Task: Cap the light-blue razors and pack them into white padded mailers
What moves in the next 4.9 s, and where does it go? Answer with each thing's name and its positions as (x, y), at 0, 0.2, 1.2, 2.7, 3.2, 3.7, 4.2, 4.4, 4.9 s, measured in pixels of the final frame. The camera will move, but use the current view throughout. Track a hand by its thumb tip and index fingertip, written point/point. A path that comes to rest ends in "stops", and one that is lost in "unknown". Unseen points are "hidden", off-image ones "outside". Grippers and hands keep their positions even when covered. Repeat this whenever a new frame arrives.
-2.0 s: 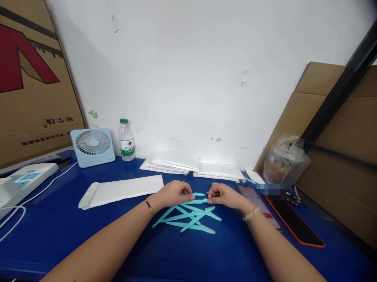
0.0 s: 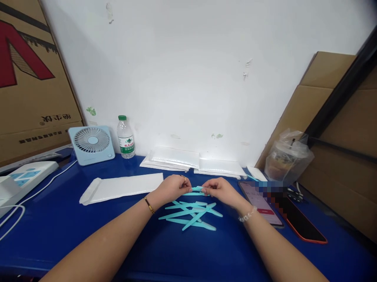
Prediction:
light-blue razor: (202, 208) (202, 208) (202, 208) (202, 208) (202, 208) (197, 201) (193, 190) (191, 190) hidden
light-blue razor: (199, 216) (199, 216) (199, 216) (191, 200) (191, 193) hidden hidden hidden hidden
left hand: (192, 189)/(190, 192) (187, 189)/(186, 189) (189, 192)/(189, 189) (184, 201)/(184, 201) (192, 196)/(191, 192) (196, 199)/(195, 202) (190, 193)/(187, 194) (186, 195)/(185, 191) (192, 211)/(190, 205)
right hand: (201, 190)/(201, 192) (210, 188)/(210, 188) (216, 191)/(216, 189) (196, 203)/(197, 202) (215, 193)/(217, 192) (210, 201)/(212, 203) (212, 195)/(215, 195) (214, 193)/(217, 192) (198, 213)/(200, 211)

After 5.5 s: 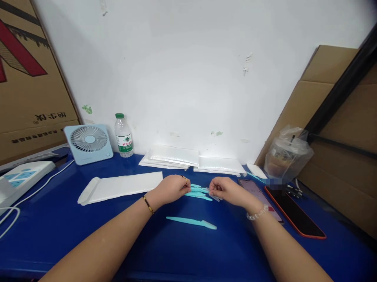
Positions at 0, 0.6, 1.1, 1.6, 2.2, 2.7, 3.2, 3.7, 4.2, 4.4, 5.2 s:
light-blue razor: hidden hidden hidden (191, 180) (196, 204) (193, 213) stops
left hand: (190, 190)/(187, 193) (194, 218)/(191, 216) (188, 183)/(186, 187) (189, 180)/(186, 185) (196, 204)/(194, 206) (189, 195)/(191, 191) (190, 189)/(188, 193) (191, 186)/(190, 189) (196, 198)/(193, 202) (196, 199)/(195, 199) (191, 196)/(190, 197)
right hand: (210, 193)/(212, 194) (211, 230)/(211, 220) (216, 177)/(213, 175) (215, 174)/(216, 179) (213, 192)/(214, 193) (217, 194)/(216, 196) (212, 182)/(210, 180) (216, 176)/(217, 180) (213, 186)/(212, 189) (221, 193)/(219, 191) (216, 203)/(218, 200)

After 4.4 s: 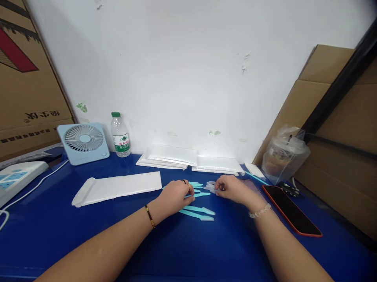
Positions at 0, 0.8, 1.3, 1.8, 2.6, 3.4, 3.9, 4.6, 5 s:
left hand: (193, 199)/(192, 198) (188, 195)/(188, 197) (190, 197)/(189, 195) (188, 194)/(185, 193) (191, 202)/(187, 203) (181, 185)/(180, 181) (181, 183)/(180, 185) (181, 184)/(180, 185) (188, 195)/(185, 197)
right hand: (219, 192)/(217, 191) (214, 203)/(216, 200) (207, 193)/(209, 192) (211, 191)/(214, 194) (203, 196)/(206, 198) (220, 191)/(220, 191) (213, 187)/(215, 188) (212, 187)/(213, 188) (210, 198)/(210, 199)

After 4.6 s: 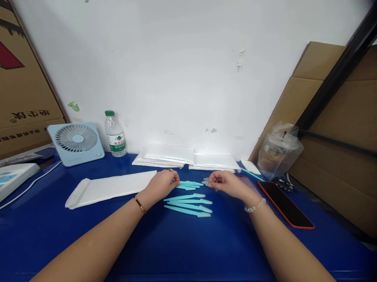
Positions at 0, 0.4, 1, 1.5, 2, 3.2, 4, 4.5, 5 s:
left hand: (178, 183)/(177, 184) (184, 193)/(182, 196) (179, 185)/(179, 187) (178, 182)/(181, 184) (181, 185)/(184, 187) (179, 186)/(179, 189) (178, 188)/(179, 190) (178, 188)/(179, 190) (179, 184)/(180, 185)
right hand: (208, 185)/(210, 186) (207, 196)/(207, 197) (211, 186)/(210, 188) (205, 182)/(203, 185) (201, 186)/(199, 189) (204, 186)/(205, 186) (201, 187)/(202, 188) (201, 189)/(202, 190) (212, 178)/(212, 180)

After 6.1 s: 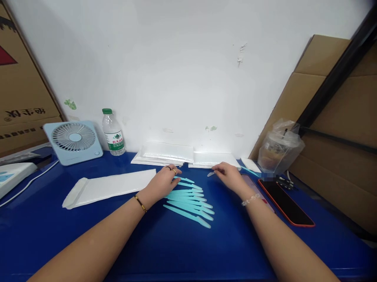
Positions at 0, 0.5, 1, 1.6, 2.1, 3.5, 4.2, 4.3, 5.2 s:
white padded mailer: (110, 187) (110, 187) (110, 187) (110, 187) (110, 187) (179, 182) (164, 197) (164, 196) (159, 196)
bunch of light-blue razors: (190, 201) (190, 201) (190, 201) (190, 201) (192, 174) (210, 180) (215, 170) (215, 169) (186, 181)
left hand: (181, 179)/(183, 174) (187, 189)/(186, 181) (193, 197)/(191, 183) (182, 205)/(183, 202) (187, 178)/(180, 149) (172, 178)/(161, 136) (171, 220)/(187, 178) (170, 221)/(187, 178) (174, 160)/(193, 159)
right hand: (214, 171)/(211, 170) (205, 182)/(202, 181) (199, 183)/(197, 182) (199, 206)/(191, 199) (196, 187)/(195, 184) (197, 184)/(206, 187) (206, 167)/(208, 173) (205, 168)/(207, 176) (195, 183)/(190, 178)

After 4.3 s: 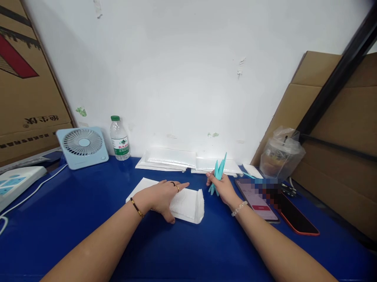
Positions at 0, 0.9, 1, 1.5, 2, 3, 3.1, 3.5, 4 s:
white padded mailer: (168, 201) (165, 200) (165, 200) (168, 200) (169, 188) (162, 175) (164, 175) (176, 191) (183, 217)
bunch of light-blue razors: (217, 175) (190, 186) (191, 185) (207, 182) (206, 185) hidden hidden hidden hidden
left hand: (174, 226)/(190, 183) (180, 165)/(197, 164) (166, 159)/(189, 160) (178, 223)/(188, 177) (177, 199)/(183, 184) (180, 173)/(175, 155) (183, 176)/(176, 154) (185, 177)/(187, 173) (193, 206)/(196, 195)
right hand: (208, 173)/(210, 181) (198, 188)/(193, 183) (201, 187)/(196, 182) (213, 186)/(209, 185) (219, 187)/(214, 186) (171, 140)/(176, 126) (179, 148)/(185, 131) (208, 160)/(203, 154) (217, 221)/(214, 226)

